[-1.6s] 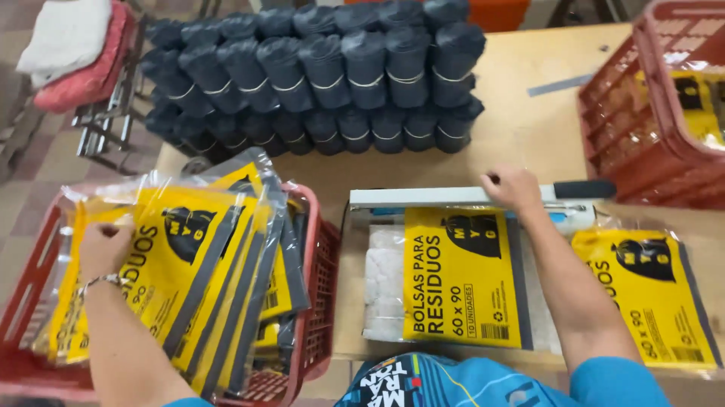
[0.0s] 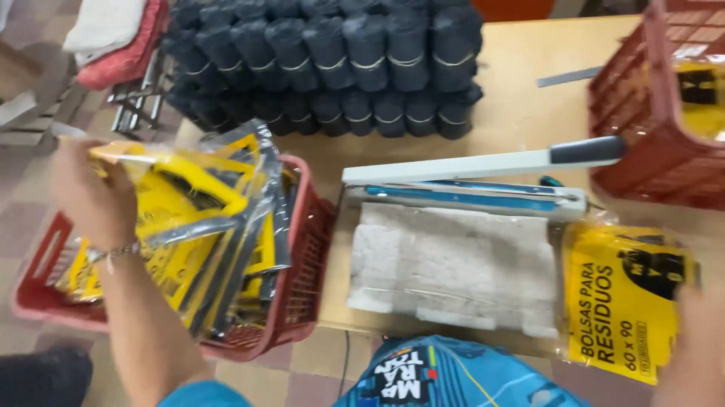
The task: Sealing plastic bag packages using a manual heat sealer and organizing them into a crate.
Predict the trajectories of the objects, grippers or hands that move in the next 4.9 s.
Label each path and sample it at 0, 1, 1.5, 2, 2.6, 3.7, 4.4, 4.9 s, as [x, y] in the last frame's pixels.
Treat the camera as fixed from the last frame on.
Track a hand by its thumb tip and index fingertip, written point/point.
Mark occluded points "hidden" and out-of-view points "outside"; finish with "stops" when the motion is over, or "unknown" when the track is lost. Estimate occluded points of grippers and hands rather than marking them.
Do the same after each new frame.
white manual heat sealer with lever arm: [476, 175] [476, 175] [476, 175] [471, 173] [464, 192] [470, 188] [471, 176] [471, 176]
yellow trash bag package: [168, 198] [439, 271] [443, 262] [451, 260] [453, 261] [454, 260] [451, 259] [474, 263]
yellow trash bag package: hidden [191, 228] [191, 228] [191, 228] [191, 228] [190, 221] [188, 219] [269, 228]
left hand: [113, 156]/[104, 149] [385, 213]/[384, 212] [387, 201]/[382, 200] [392, 200]/[387, 201] [394, 203]/[386, 200] [179, 184]/[161, 193] [172, 199]/[176, 194] unknown
right hand: [662, 279]/[678, 288] [485, 255]/[496, 251] [504, 206]/[506, 210] [473, 163]/[483, 168] [476, 168]/[478, 166] [471, 162]/[480, 164] [483, 230]/[512, 230] [506, 255]/[521, 240]

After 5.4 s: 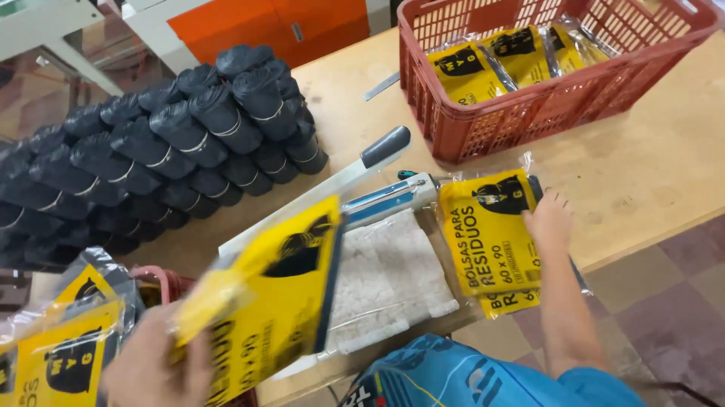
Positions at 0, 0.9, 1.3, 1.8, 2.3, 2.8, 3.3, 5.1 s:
white manual heat sealer with lever arm: [328, 194] [328, 194] [328, 194] [332, 202] [343, 211] [345, 211] [341, 212] [326, 200]
yellow trash bag package: [263, 305] [365, 283] [366, 278] [365, 274] [369, 276] [499, 229] stops
yellow trash bag package: [62, 367] [62, 367] [62, 367] [62, 367] [62, 367] [62, 367] outside [116, 326]
left hand: [231, 313]/[227, 300] [291, 256]/[291, 258] [288, 254]/[289, 258] [285, 252]/[286, 257] [289, 266]/[282, 268] [57, 369]/[50, 383] [36, 382]/[38, 400] [89, 387]/[83, 392]
right hand: [514, 212]/[540, 195] [379, 212]/[387, 216] [375, 205]/[386, 210] [316, 186]/[336, 185] [338, 192]/[350, 190] [339, 190]/[346, 193] [335, 187]/[350, 190] [375, 281]/[368, 233]

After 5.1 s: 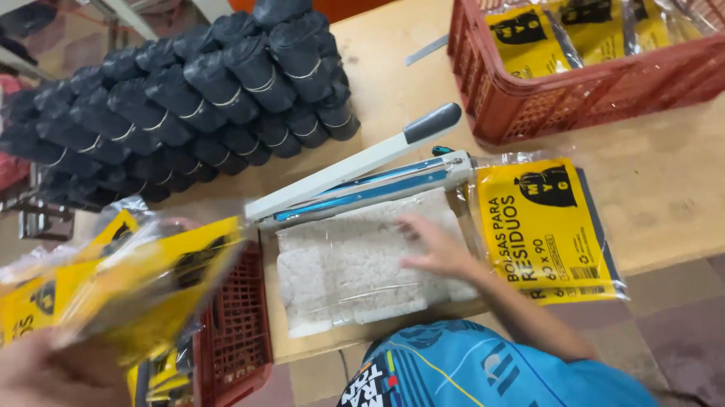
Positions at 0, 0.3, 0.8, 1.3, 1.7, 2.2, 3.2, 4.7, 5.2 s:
white manual heat sealer with lever arm: [358, 175] [358, 175] [358, 175] [358, 175] [356, 171] [368, 183] [373, 183] [356, 172] [356, 172]
yellow trash bag package: [147, 288] [347, 271] [380, 270] [382, 256] [381, 253] [380, 255] [378, 254] [457, 239] [527, 219]
yellow trash bag package: hidden [101, 340] [101, 340] [101, 340] [101, 340] [101, 340] [131, 323] hidden [362, 261]
left hand: [122, 338]/[117, 341] [257, 270]/[253, 272] [311, 230]/[311, 230] [307, 211]/[309, 219] [306, 209]/[308, 217] [303, 215]/[298, 217] [80, 303]/[55, 323] unknown
right hand: [399, 264]/[397, 213] [391, 268]/[394, 257] [406, 209]/[411, 209] [409, 183]/[415, 185] [341, 152]/[352, 147] [362, 161]/[376, 161] [366, 161]/[378, 163] [492, 220]/[503, 205] [452, 276]/[424, 200]

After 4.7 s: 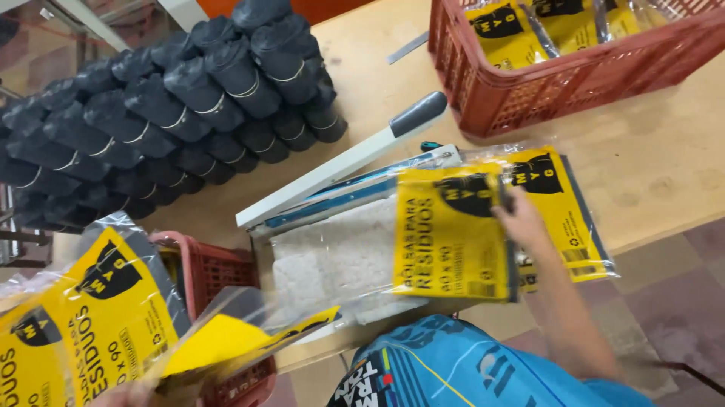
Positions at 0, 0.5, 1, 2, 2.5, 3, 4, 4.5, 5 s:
yellow trash bag package: [455, 233] [522, 208] [522, 208] [522, 208] [522, 208] [522, 208] [522, 208] [522, 208] hidden
yellow trash bag package: hidden [367, 263] [369, 263] [371, 254] [357, 255] [357, 255] [365, 255] [382, 250] [519, 223]
yellow trash bag package: [113, 305] [113, 305] [113, 305] [113, 305] [113, 305] [134, 316] [78, 322] [181, 322] [298, 322]
right hand: [488, 211]/[498, 196] [460, 270]/[423, 197] [392, 193]/[398, 193] [347, 160]/[360, 160] [359, 161]/[364, 159] [359, 161]/[364, 163] [383, 211]/[402, 210] [404, 229]/[411, 212] [501, 207]/[521, 177]

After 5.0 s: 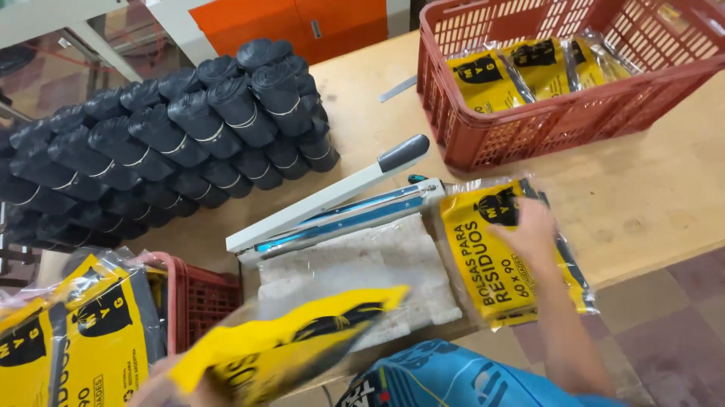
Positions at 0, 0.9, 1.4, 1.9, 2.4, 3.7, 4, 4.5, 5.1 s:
white manual heat sealer with lever arm: [334, 203] [334, 203] [334, 203] [345, 203] [353, 207] [338, 195] stops
yellow trash bag package: [283, 339] [356, 286] [360, 276] [360, 281] [346, 280] [346, 280] [349, 274] [363, 275] [498, 239]
yellow trash bag package: [108, 333] [108, 333] [108, 333] [108, 333] [108, 333] [108, 333] [89, 342] [96, 351] [221, 302]
left hand: [210, 347]/[198, 351] [287, 254]/[287, 254] [293, 248]/[292, 256] [290, 250]/[291, 256] [288, 273]/[273, 270] [105, 334]/[76, 348] [80, 348]/[52, 360] [67, 362]/[55, 369] [187, 347]/[180, 379]
right hand: [487, 233]/[505, 205] [382, 218]/[387, 221] [380, 206]/[389, 208] [348, 178]/[357, 180] [359, 188]/[362, 186] [337, 189]/[342, 191] [369, 241]/[386, 228] [390, 254]/[393, 245] [470, 228]/[485, 198]

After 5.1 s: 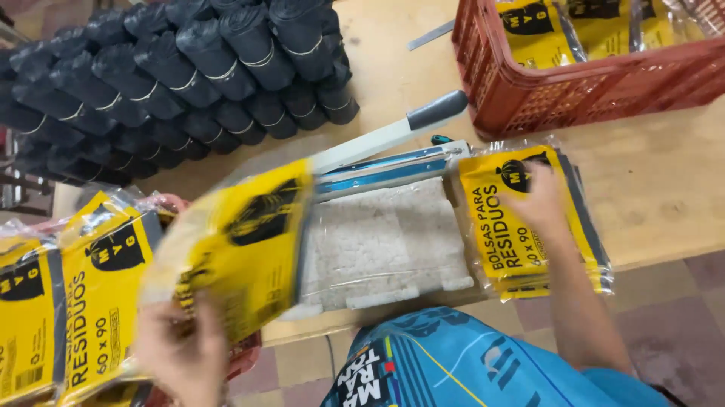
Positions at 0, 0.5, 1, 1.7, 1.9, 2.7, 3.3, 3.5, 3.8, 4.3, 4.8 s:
white manual heat sealer with lever arm: [360, 156] [360, 156] [360, 156] [365, 166] [370, 169] [370, 163] [359, 152] stops
yellow trash bag package: [238, 254] [375, 248] [368, 238] [371, 239] [359, 238] [359, 238] [362, 234] [367, 233] [343, 238] [508, 220] [536, 212]
yellow trash bag package: [108, 300] [108, 300] [108, 300] [108, 300] [108, 300] [135, 283] [127, 292] [127, 291] [112, 287] [101, 264] [360, 242]
left hand: [201, 293]/[194, 323] [323, 232]/[308, 232] [307, 205]/[309, 210] [301, 205]/[303, 210] [300, 224]/[290, 220] [91, 287]/[79, 314] [83, 283]/[82, 303] [82, 288]/[73, 304] [75, 292]/[71, 302] [49, 303]/[37, 338] [335, 245]/[321, 242]
right hand: [496, 200]/[517, 170] [402, 202]/[412, 194] [384, 168]/[399, 166] [365, 140]/[378, 143] [366, 139]/[379, 142] [366, 136]/[377, 139] [374, 186]/[391, 180] [388, 209]/[404, 204] [386, 216]/[390, 218] [547, 195]/[550, 193] [414, 206]/[408, 186]

